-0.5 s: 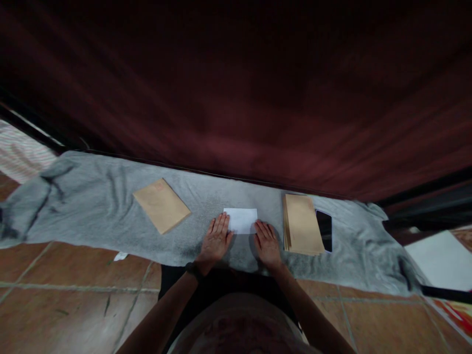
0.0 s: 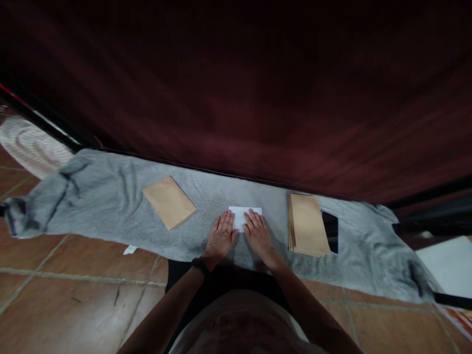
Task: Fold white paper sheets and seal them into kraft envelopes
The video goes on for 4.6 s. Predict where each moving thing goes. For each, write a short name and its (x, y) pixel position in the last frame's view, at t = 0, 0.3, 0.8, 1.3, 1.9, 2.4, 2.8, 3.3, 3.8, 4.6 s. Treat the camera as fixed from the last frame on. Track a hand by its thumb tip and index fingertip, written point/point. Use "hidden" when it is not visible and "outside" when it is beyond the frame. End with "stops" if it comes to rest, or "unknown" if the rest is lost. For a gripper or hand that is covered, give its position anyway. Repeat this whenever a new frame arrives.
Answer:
left hand: (235, 231)/(235, 215) (236, 232)/(234, 215) (248, 233)/(251, 218) (247, 226)/(249, 212) (237, 223)/(236, 208) (235, 224)/(232, 209) (234, 224)/(231, 210) (262, 231)/(264, 220) (255, 221)/(257, 209) (231, 223)/(228, 212)
right hand: (246, 227)/(245, 216) (256, 225)/(258, 212) (257, 226)/(259, 213) (257, 226)/(260, 212) (259, 227)/(261, 214) (260, 235)/(261, 222) (260, 243)/(259, 230) stops

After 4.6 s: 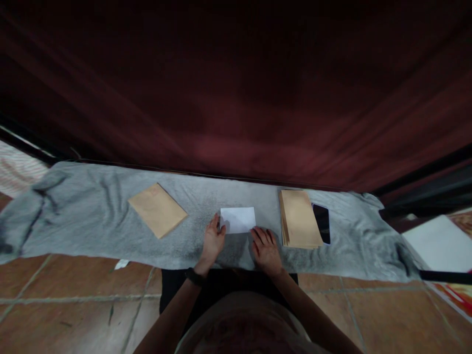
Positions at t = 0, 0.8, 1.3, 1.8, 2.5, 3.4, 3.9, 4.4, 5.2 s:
folded white paper sheet: (237, 220) (246, 214) (238, 224) (238, 223) (239, 226) (240, 226) (251, 229) stops
kraft envelope: (158, 209) (158, 209) (158, 209) (158, 209) (157, 210) (176, 216) (195, 219) stops
left hand: (224, 225)/(220, 214) (237, 226)/(235, 219) (225, 230)/(220, 214) (242, 237)/(241, 221) (174, 233)/(166, 222) (199, 234)/(203, 230) (243, 238)/(243, 225) (257, 253)/(256, 233) (242, 253)/(240, 234)
right hand: (254, 244)/(250, 231) (250, 223)/(242, 221) (254, 227)/(254, 229) (254, 230)/(252, 233) (255, 231)/(255, 235) (256, 230)/(257, 232) (264, 233)/(266, 237) (263, 237)/(265, 226) (256, 240)/(260, 226)

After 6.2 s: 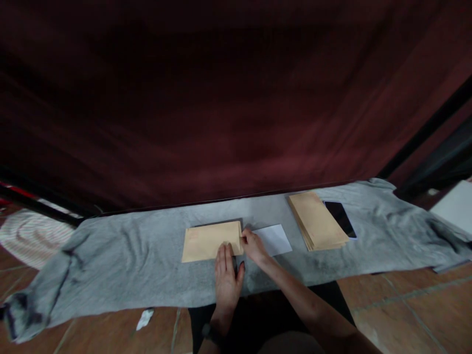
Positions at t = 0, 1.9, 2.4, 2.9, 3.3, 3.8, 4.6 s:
folded white paper sheet: (270, 241) (270, 241) (270, 241) (270, 241) (268, 241) (274, 224) (271, 237)
kraft envelope: (212, 242) (246, 272) (251, 276) (241, 266) (228, 258) (224, 260) (224, 262)
left hand: (240, 263)/(228, 247) (248, 283)/(258, 259) (241, 286)/(253, 262) (236, 274)/(242, 248) (226, 271)/(226, 242) (224, 275)/(221, 245) (226, 274)/(222, 245)
right hand: (243, 239)/(241, 241) (256, 290)/(239, 263) unknown

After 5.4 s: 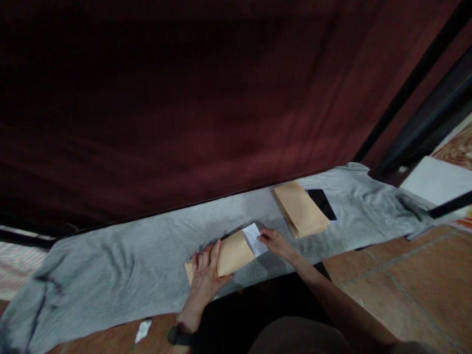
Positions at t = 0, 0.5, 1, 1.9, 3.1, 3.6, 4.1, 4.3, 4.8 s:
kraft envelope: (221, 259) (222, 259) (227, 259) (228, 256) (236, 226) (238, 226) (233, 227) (231, 227) (228, 228)
left hand: (225, 271)/(219, 241) (228, 272)/(222, 241) (233, 273)/(226, 242) (234, 268)/(230, 238) (239, 254)/(246, 231) (250, 252)/(253, 236) (243, 256)/(249, 246) (241, 257)/(248, 247) (241, 244)/(243, 232)
right hand: (259, 240)/(260, 245) (252, 244)/(251, 249) (251, 246)/(249, 251) (255, 242)/(255, 242) (255, 238)/(256, 235) (254, 239)/(254, 239) (259, 242)/(260, 244) (260, 245)/(253, 240) (254, 252)/(245, 246)

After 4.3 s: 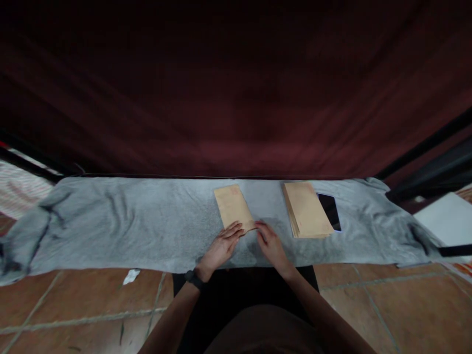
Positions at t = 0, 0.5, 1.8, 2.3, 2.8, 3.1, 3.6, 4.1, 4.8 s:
left hand: (238, 240)/(246, 232) (241, 228)/(244, 217) (241, 227)/(244, 215) (237, 203)/(235, 193) (237, 205)/(239, 196) (238, 217)/(240, 209) (234, 241)/(237, 231) (231, 241)/(235, 235) (229, 243)/(235, 235)
right hand: (259, 234)/(252, 227) (251, 239)/(243, 231) (252, 238)/(244, 234) (251, 237)/(243, 233) (251, 237)/(243, 233) (251, 237)/(244, 233) (251, 235)/(244, 234) (247, 236)/(241, 235) (236, 246)/(229, 236)

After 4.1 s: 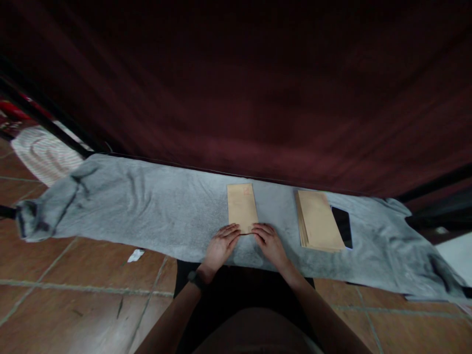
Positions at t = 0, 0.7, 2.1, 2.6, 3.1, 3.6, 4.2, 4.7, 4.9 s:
left hand: (239, 238)/(243, 233) (236, 240)/(243, 233) (250, 249)/(251, 235) (250, 249)/(252, 234) (248, 250)/(251, 234) (249, 250)/(252, 235) (249, 251)/(251, 240) (249, 250)/(249, 232) (247, 250)/(242, 231)
right hand: (255, 236)/(249, 234) (243, 244)/(237, 233) (250, 232)/(243, 220) (243, 206)/(239, 197) (238, 202)/(235, 192) (234, 219)/(228, 209) (240, 238)/(230, 232) (251, 241)/(249, 223) (254, 241)/(253, 223)

